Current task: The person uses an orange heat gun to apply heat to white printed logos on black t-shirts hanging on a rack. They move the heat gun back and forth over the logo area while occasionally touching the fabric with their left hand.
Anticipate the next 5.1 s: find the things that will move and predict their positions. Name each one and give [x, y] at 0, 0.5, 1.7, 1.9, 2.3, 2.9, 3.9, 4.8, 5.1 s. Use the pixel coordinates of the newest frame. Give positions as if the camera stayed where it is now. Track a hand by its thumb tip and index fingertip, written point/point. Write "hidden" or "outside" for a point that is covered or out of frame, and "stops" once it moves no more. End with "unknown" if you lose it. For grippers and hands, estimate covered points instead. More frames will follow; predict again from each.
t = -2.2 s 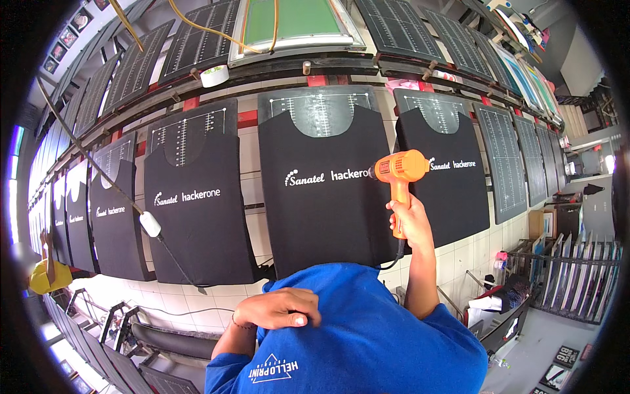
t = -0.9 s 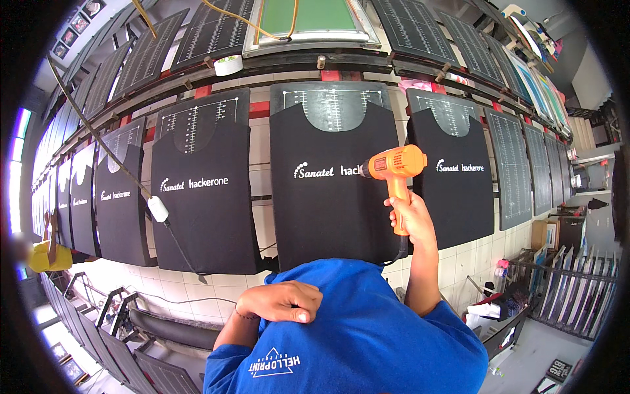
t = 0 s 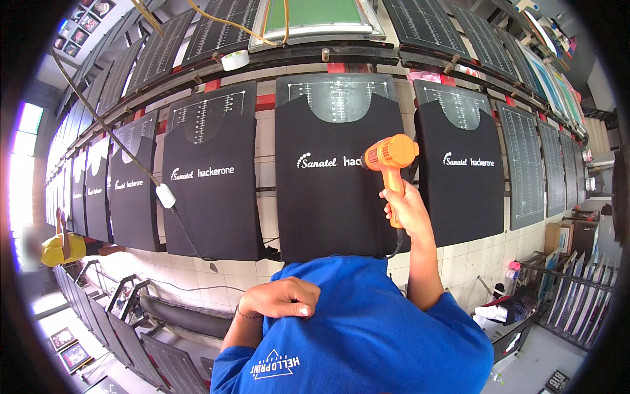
orange heat gun: [391, 162] [388, 153] [370, 161] [369, 159] [366, 152] [359, 152] [349, 155] [337, 155] [333, 155]
left hand: [308, 314]/[305, 316] [194, 219]/[203, 225] unknown
right hand: [385, 192]/[385, 189] [381, 178]/[381, 177] [364, 192]/[366, 188] [364, 190]/[366, 186] [363, 181]/[364, 178] [354, 182]/[355, 178] [347, 186]/[348, 182] [335, 186]/[336, 181] [332, 185]/[333, 181]

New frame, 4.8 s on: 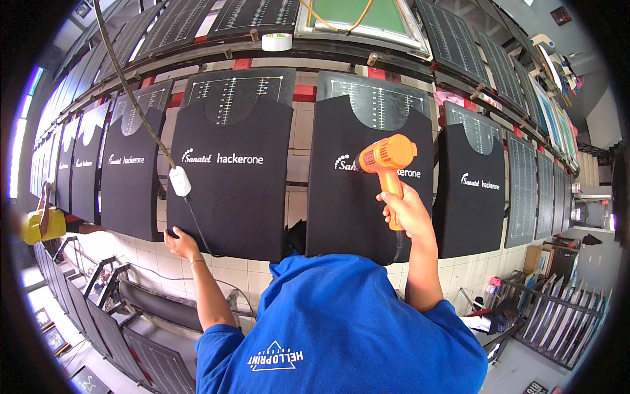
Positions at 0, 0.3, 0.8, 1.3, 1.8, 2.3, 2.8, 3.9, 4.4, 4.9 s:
orange heat gun: [387, 164] [384, 163] [376, 164] [368, 163] [364, 160] [364, 159] [375, 155] [312, 227] [262, 159] [268, 162]
power cord with white socket: [179, 181] [179, 181] [179, 181] [179, 181] [179, 181] [179, 181] [179, 181] [85, 201] [83, 191] [95, 164]
left hand: [173, 227]/[164, 230] [173, 227]/[165, 230] [171, 219]/[170, 225] [169, 198]/[172, 203] [169, 199]/[176, 204] [168, 199]/[173, 204] [182, 220]/[189, 217] [109, 231]/[111, 231] [98, 220]/[98, 219] [102, 209]/[101, 210]
right hand: [383, 193]/[381, 188] [381, 193]/[378, 188] [369, 195]/[368, 192] [363, 193]/[363, 190] [357, 191]/[358, 186] [358, 190]/[358, 185] [367, 182]/[367, 181] [297, 248]/[305, 242] [251, 185]/[258, 182] [255, 190]/[261, 188]

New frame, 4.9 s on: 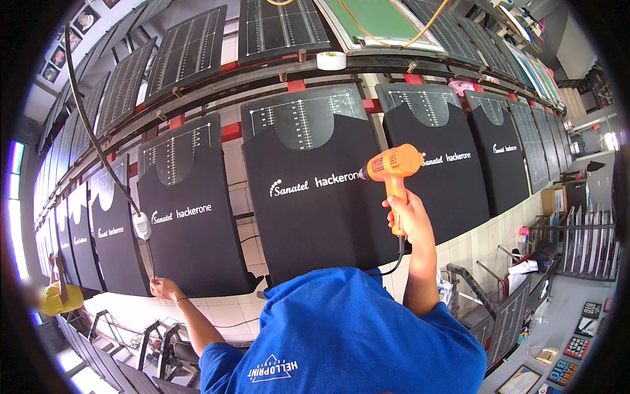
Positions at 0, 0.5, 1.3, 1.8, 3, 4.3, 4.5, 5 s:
orange heat gun: [394, 171] [394, 172] [392, 175] [384, 172] [374, 170] [356, 169] [357, 165] [353, 171]
power cord with white socket: [142, 226] [145, 200] stops
left hand: [153, 277]/[151, 277] [209, 249]/[192, 245] [266, 218]/[259, 216] [265, 216]/[262, 219] [248, 216]/[260, 220] [247, 215]/[256, 218] [245, 212]/[255, 216] [249, 223]/[250, 229]
right hand: [392, 198]/[389, 196] [392, 199]/[390, 197] [390, 201]/[387, 198] [383, 199]/[382, 195] [374, 199]/[373, 195] [359, 199]/[358, 193] [360, 195]/[358, 189] [355, 202]/[354, 197]

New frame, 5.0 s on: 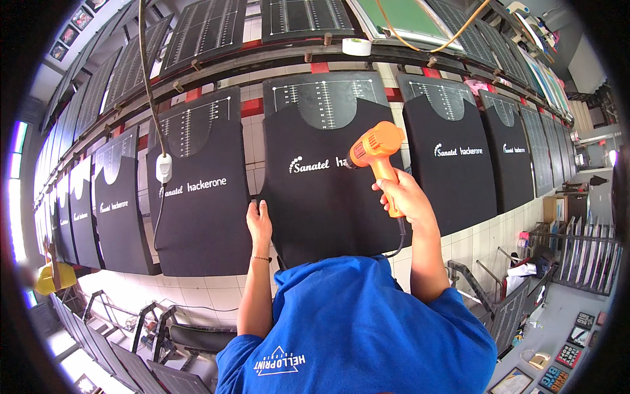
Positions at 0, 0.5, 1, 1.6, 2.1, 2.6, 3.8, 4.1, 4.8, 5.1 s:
orange heat gun: [378, 153] [374, 157] [366, 158] [360, 153] [361, 151] [354, 159] [345, 159] [341, 157] [328, 160] [326, 161]
right hand: [379, 182]/[377, 178] [372, 185]/[371, 181] [364, 188]/[363, 184] [359, 184]/[358, 178] [361, 180]/[360, 175] [356, 189]/[354, 180] [349, 189]/[347, 181] [344, 188]/[342, 180] [330, 191]/[329, 184] [323, 191]/[324, 184]

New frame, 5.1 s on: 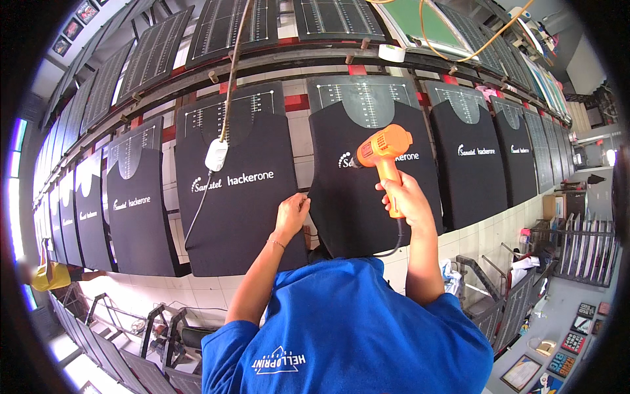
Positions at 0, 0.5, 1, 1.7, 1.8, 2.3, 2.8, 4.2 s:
orange heat gun: [384, 155] [375, 157] [369, 157] [373, 148] [373, 148] [368, 150] [364, 158] [269, 165]
power cord with white socket: [216, 155] [216, 155] [216, 155] [216, 155] [216, 155] [216, 155] [216, 155] [76, 219]
left hand: [308, 200]/[305, 201] [308, 201]/[305, 202] [308, 202]/[305, 203] [308, 202]/[305, 202] [308, 202]/[305, 202] [308, 201]/[305, 201] [297, 199]/[298, 198] [100, 255]/[100, 255]
right hand: [383, 182]/[379, 176] [375, 186]/[373, 180] [371, 187]/[369, 181] [371, 175]/[370, 173] [372, 174]/[370, 172] [368, 178]/[366, 172] [366, 186]/[365, 181] [263, 188]/[267, 186]

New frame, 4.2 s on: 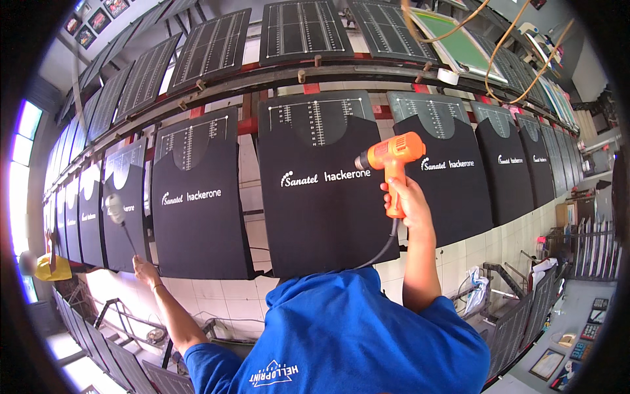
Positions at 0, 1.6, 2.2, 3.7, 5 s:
orange heat gun: [394, 161] [396, 172] [386, 171] [371, 167] [362, 161]
power cord with white socket: [115, 208] [179, 140] stops
left hand: [136, 256]/[135, 256] [274, 210]/[269, 209] stops
right hand: [390, 180]/[387, 179] [392, 194]/[391, 192] [385, 194]/[384, 193] [371, 191]/[370, 191] [363, 186]/[361, 184]

